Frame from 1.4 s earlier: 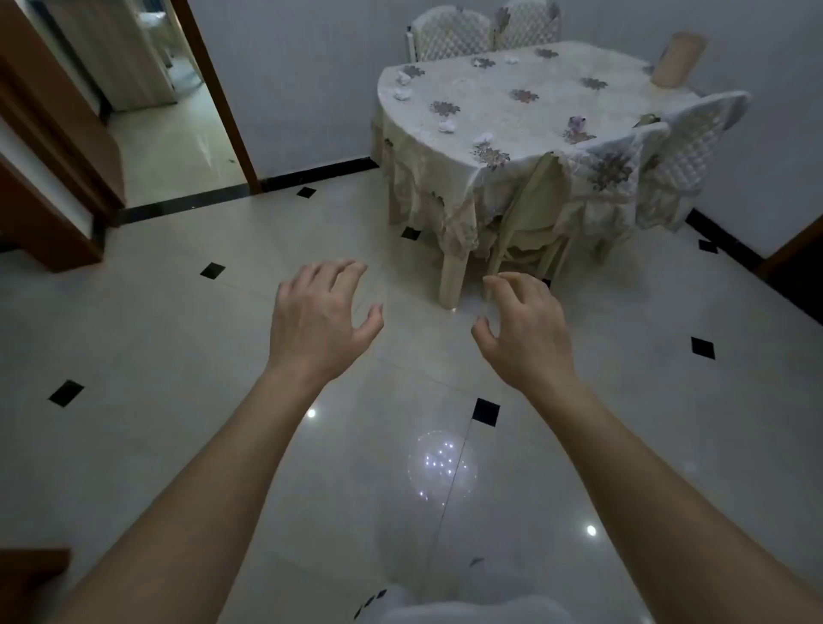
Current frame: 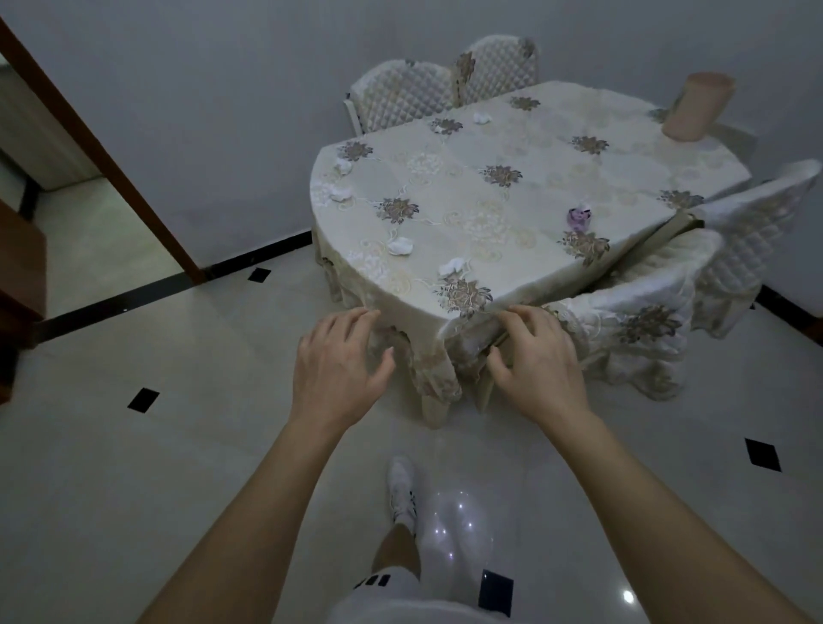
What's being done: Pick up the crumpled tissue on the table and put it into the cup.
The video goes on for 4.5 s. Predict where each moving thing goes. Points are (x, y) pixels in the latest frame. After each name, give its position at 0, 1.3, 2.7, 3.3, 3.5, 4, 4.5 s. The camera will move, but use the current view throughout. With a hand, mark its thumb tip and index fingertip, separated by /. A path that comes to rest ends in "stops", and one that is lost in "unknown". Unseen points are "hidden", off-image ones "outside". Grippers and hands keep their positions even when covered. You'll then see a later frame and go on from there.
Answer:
crumpled white tissue: (400, 246) (400, 246) (424, 152) (507, 152) (560, 179) (702, 244) outside
crumpled white tissue: (453, 268) (453, 268) (479, 156) (577, 172) (635, 221) (773, 335) outside
left hand: (385, 354)/(371, 321) (402, 247)/(400, 229) (432, 150)/(422, 153) (511, 153)/(502, 157) (565, 183)/(551, 189) (709, 250)/(690, 249) outside
right hand: (499, 356)/(505, 324) (447, 263)/(468, 251) (472, 151)/(476, 165) (570, 164)/(571, 176) (629, 218)/(625, 232) (771, 323)/(758, 348) outside

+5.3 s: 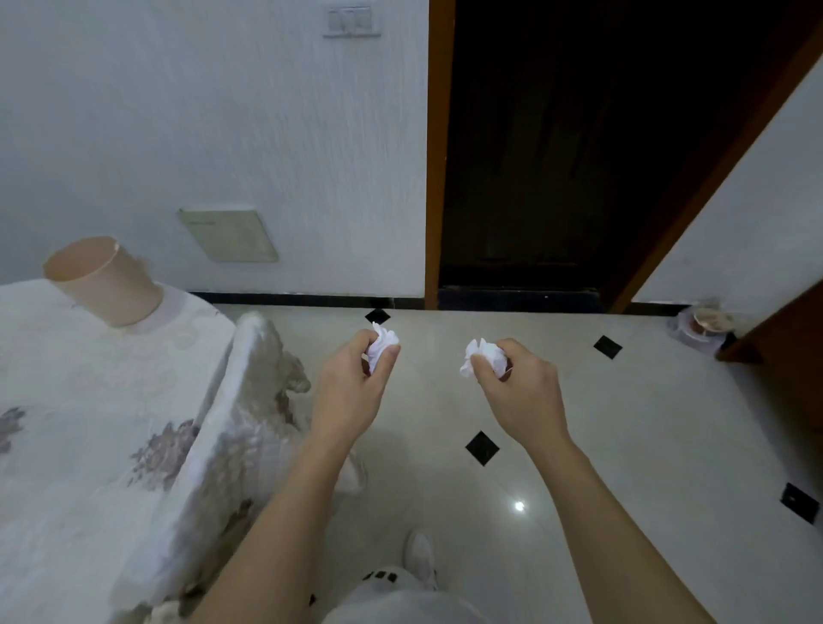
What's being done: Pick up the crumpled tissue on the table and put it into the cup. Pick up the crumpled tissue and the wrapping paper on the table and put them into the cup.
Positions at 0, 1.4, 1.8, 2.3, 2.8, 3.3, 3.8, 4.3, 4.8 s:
crumpled white tissue: (381, 344) (286, 155) (193, 170) (85, 167) (17, 189) (46, 237) (92, 233) (92, 233) hidden
crumpled white tissue: (484, 356) (340, 148) (244, 151) (143, 161) (54, 189) (35, 220) (91, 241) (91, 241) hidden
left hand: (391, 346)/(375, 369) (294, 149)/(296, 157) (200, 160)/(201, 170) (89, 155)/(95, 166) (24, 179)/(21, 182) (44, 224)/(40, 230) (54, 233)/(18, 249) (41, 232)/(10, 250) (122, 234)/(111, 250)
right hand: (479, 348)/(483, 373) (336, 140)/(344, 151) (238, 147)/(249, 152) (135, 156)/(145, 161) (51, 182)/(60, 190) (33, 212)/(29, 220) (60, 228)/(33, 234) (36, 224)/outside (87, 238)/(52, 248)

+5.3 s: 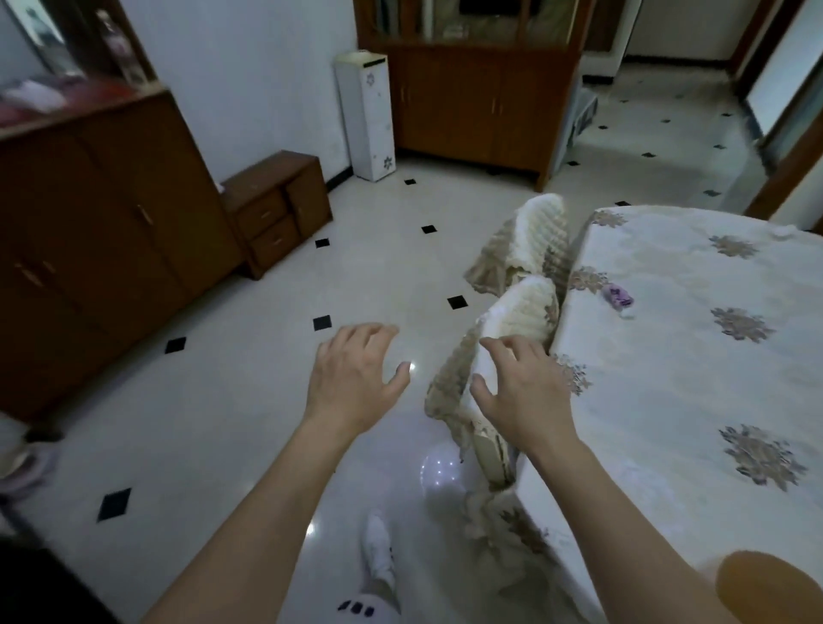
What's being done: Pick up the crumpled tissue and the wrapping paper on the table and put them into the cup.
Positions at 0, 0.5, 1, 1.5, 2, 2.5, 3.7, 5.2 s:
purple wrapping paper: (617, 297) (617, 297) (617, 297) (617, 297) (617, 297) (617, 297) (617, 301) (608, 238)
small white tissue wad: (628, 314) (628, 314) (628, 314) (628, 314) (628, 314) (628, 314) (625, 318) (566, 248)
left hand: (403, 365)/(391, 334) (353, 272)/(347, 253) (353, 216)/(352, 203) (423, 181)/(423, 170) (528, 177)/(535, 170) (603, 216)/(618, 218) (620, 293)/(616, 293) (611, 229)/(597, 230)
right hand: (482, 383)/(489, 353) (413, 291)/(420, 272) (400, 234)/(407, 221) (454, 199)/(462, 190) (551, 202)/(561, 200) (607, 256)/(625, 263) (620, 314)/(623, 314) (571, 241)/(554, 243)

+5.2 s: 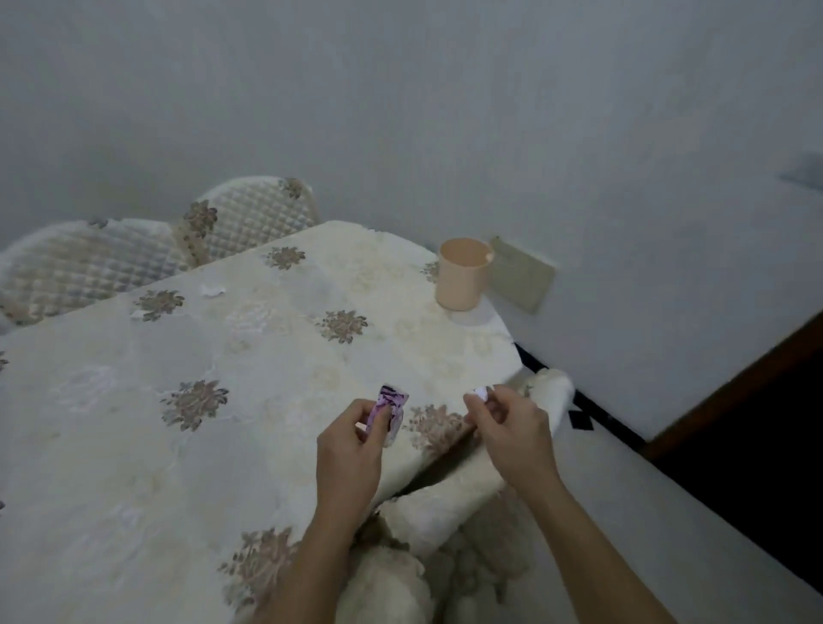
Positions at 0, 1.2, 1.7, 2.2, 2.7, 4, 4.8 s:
purple wrapping paper: (388, 408) (696, 338) (670, 298) (598, 230) (517, 216) (487, 249) (487, 249)
small white tissue wad: (480, 394) (802, 356) (728, 304) (644, 221) (544, 199) hidden hidden
left hand: (382, 408)/(389, 429) (711, 332)/(705, 348) (684, 290)/(683, 304) (607, 219)/(608, 230) (524, 208)/(530, 213) (479, 227)/(461, 223) (482, 179)/(465, 175)
right hand: (470, 396)/(478, 425) (788, 357)/(784, 374) (717, 309)/(723, 323) (640, 223)/(644, 237) (542, 202)/(549, 213) (476, 218)/(460, 212) (501, 174)/(493, 166)

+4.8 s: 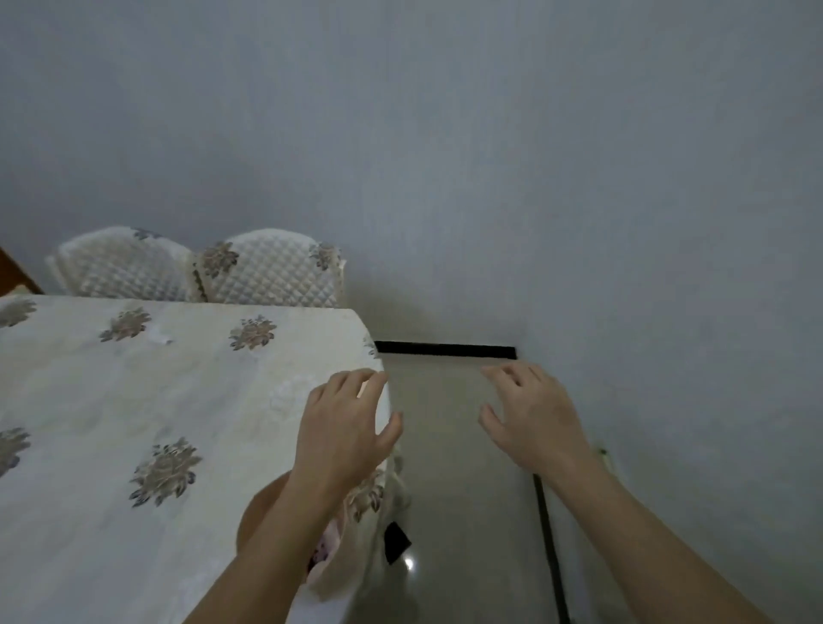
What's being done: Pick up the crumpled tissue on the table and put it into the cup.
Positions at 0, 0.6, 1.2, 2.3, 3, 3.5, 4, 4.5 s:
left hand: (395, 414)/(380, 383) (451, 323)/(437, 302) (430, 247)/(415, 237) (321, 189)/(307, 189) (238, 179)/(221, 182) (178, 189)/(162, 194) (99, 212)/(86, 222) (85, 259)/(73, 273)
right hand: (487, 412)/(493, 384) (510, 332)/(512, 314) (463, 246)/(463, 239) (347, 192)/(340, 183) (252, 181)/(242, 176) (186, 185)/(174, 182) (112, 210)/(97, 209) (61, 248)/(40, 250)

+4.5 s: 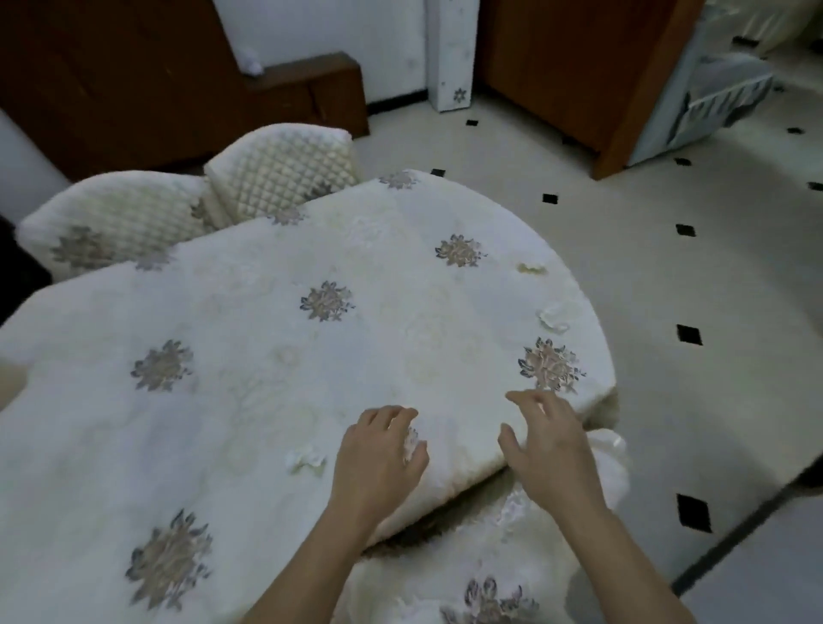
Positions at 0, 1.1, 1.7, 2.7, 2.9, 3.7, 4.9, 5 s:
crumpled white tissue: (306, 461) (306, 461) (338, 451) (299, 415) (263, 458) outside outside outside
small white tissue wad: (411, 437) (411, 437) (418, 448) (399, 369) (358, 386) outside outside outside
left hand: (422, 443)/(415, 416) (322, 458)/(290, 448) (335, 460)/(332, 454) (303, 420)/(306, 420) (270, 463)/(266, 467) outside outside outside
right hand: (509, 433)/(511, 403) (390, 437)/(389, 413) (398, 446)/(396, 437) (386, 374)/(388, 380) (344, 398)/(348, 405) outside outside outside

